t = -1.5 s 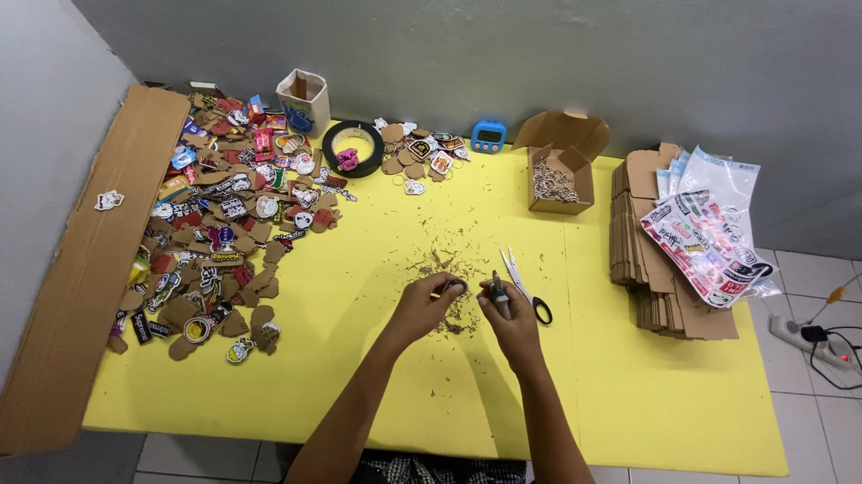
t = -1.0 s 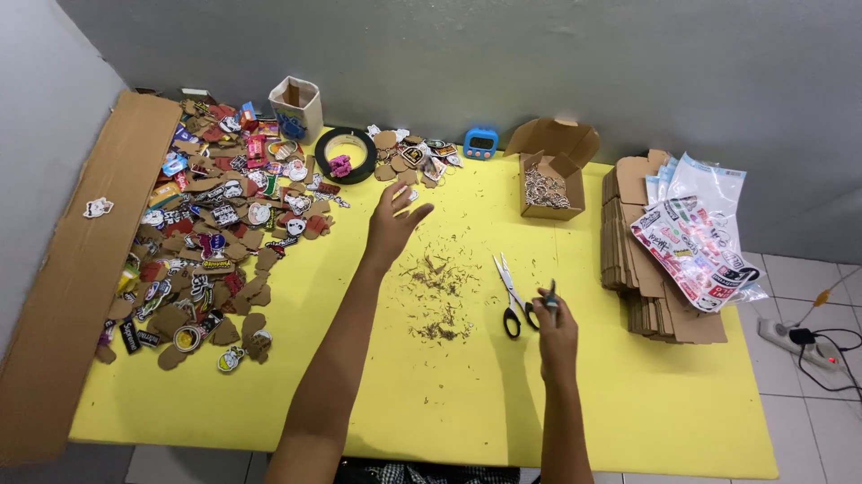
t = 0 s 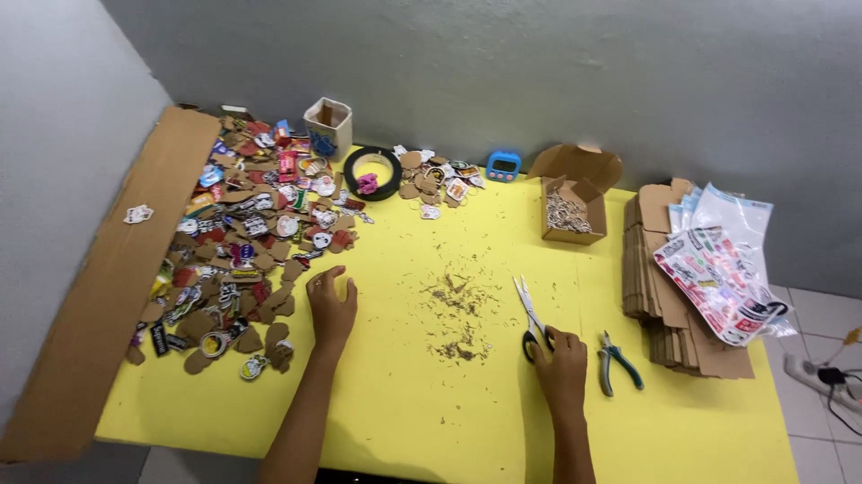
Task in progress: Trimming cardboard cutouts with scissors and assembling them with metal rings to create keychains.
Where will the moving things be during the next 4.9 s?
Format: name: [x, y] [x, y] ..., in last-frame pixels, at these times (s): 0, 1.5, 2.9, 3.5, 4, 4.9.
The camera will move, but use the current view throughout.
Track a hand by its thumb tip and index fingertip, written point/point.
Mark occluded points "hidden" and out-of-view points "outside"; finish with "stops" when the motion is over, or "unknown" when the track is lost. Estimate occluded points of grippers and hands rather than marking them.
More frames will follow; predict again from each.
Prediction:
black-handled scissors: [532, 320] [534, 321] [532, 307] [604, 261] [605, 259] [570, 292]
round white sticker cardboard cutout: hidden [347, 253] [481, 319] [433, 294] [407, 287] [446, 275]
left hand: [351, 282]/[346, 269] [345, 253]/[341, 249] [476, 319]/[477, 318] [429, 295]/[427, 279] [406, 286]/[401, 273] [442, 273]/[447, 264]
right hand: [534, 346]/[549, 328] [519, 336]/[532, 317] [482, 327]/[502, 314] [571, 263]/[592, 255] [587, 282]/[599, 265] [563, 227]/[570, 222]

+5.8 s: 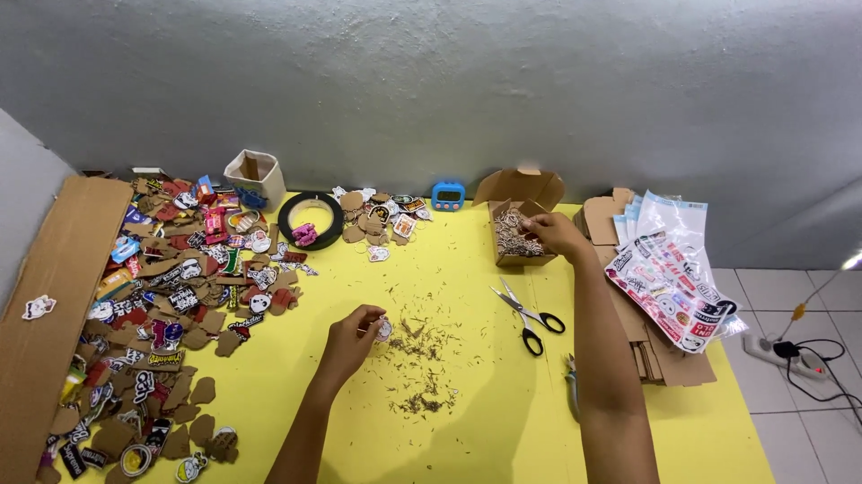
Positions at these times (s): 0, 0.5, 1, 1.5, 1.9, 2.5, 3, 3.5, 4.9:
round white sticker cardboard cutout: [382, 328] [384, 340] [382, 351] [379, 368] stops
small metal key ring with chain: [523, 226] [524, 229] [484, 275] [459, 323] [454, 338] [449, 352] stops
left hand: [380, 325]/[384, 315] [382, 338]/[387, 326] [428, 341]/[429, 327] [455, 331]/[455, 329] [445, 348]/[447, 344] stops
right hand: [524, 227]/[521, 229] [525, 229]/[519, 232] [489, 267]/[481, 273] [466, 312]/[455, 322] [468, 330]/[453, 335] [455, 360]/[451, 353] [451, 359]/[452, 349] [455, 353]/[454, 345] [456, 349]/[455, 345]

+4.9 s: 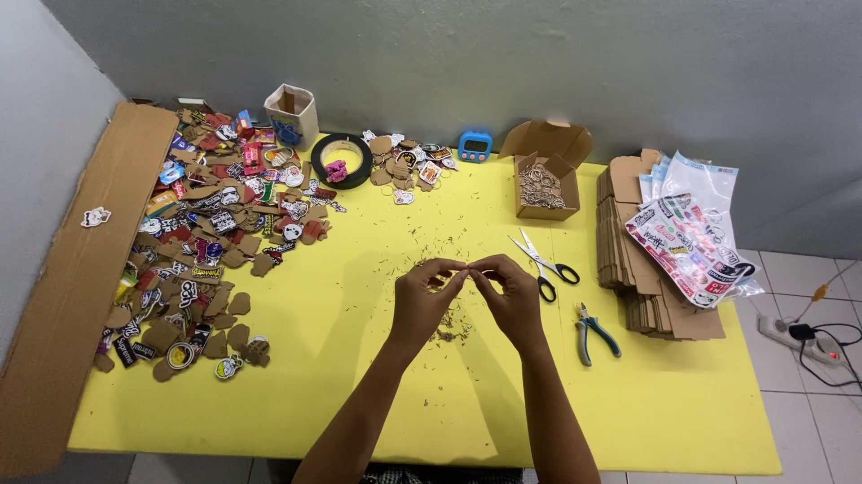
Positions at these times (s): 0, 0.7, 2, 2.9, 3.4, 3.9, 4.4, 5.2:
teal-handled pliers: [593, 333] [593, 333] [499, 295] [484, 300] stops
small metal key ring with chain: [467, 270] [463, 277] [454, 287] [458, 288] [454, 292] [458, 282] [459, 284] [466, 290]
left hand: [466, 273]/[466, 268] [462, 280]/[455, 280] [452, 289]/[453, 289] [451, 290]/[451, 282] [449, 290]/[447, 282] [454, 281]/[457, 282] [456, 282]/[453, 290] [455, 286]/[461, 304]
right hand: [471, 272]/[471, 268] [465, 285]/[468, 277] [482, 306]/[481, 284] [488, 303]/[488, 279] [487, 306]/[484, 281] [482, 298]/[488, 287] [480, 297]/[491, 294] [489, 287]/[493, 297]

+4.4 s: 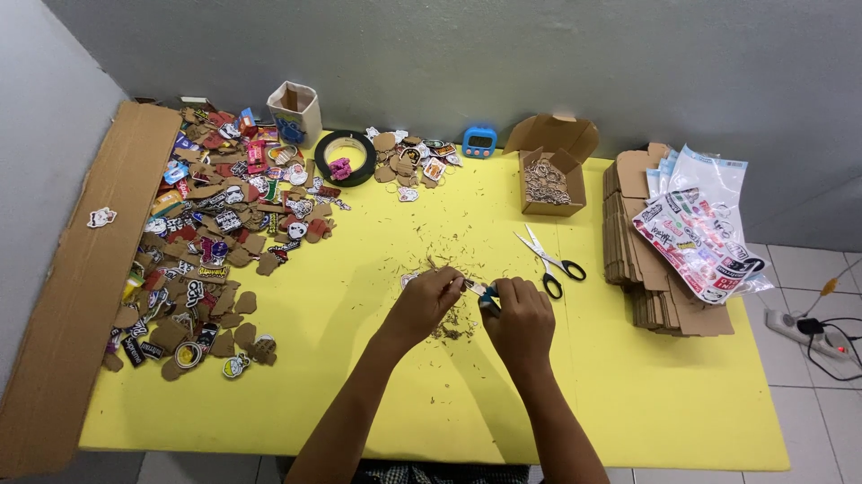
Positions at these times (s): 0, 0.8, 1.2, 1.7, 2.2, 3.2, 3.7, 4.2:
left hand: [463, 280]/[460, 288] [462, 284]/[468, 303] [462, 282]/[470, 300] [466, 284]/[469, 291] [467, 286]/[462, 302] [465, 280]/[466, 305] [467, 280]/[474, 298] [471, 282]/[473, 287]

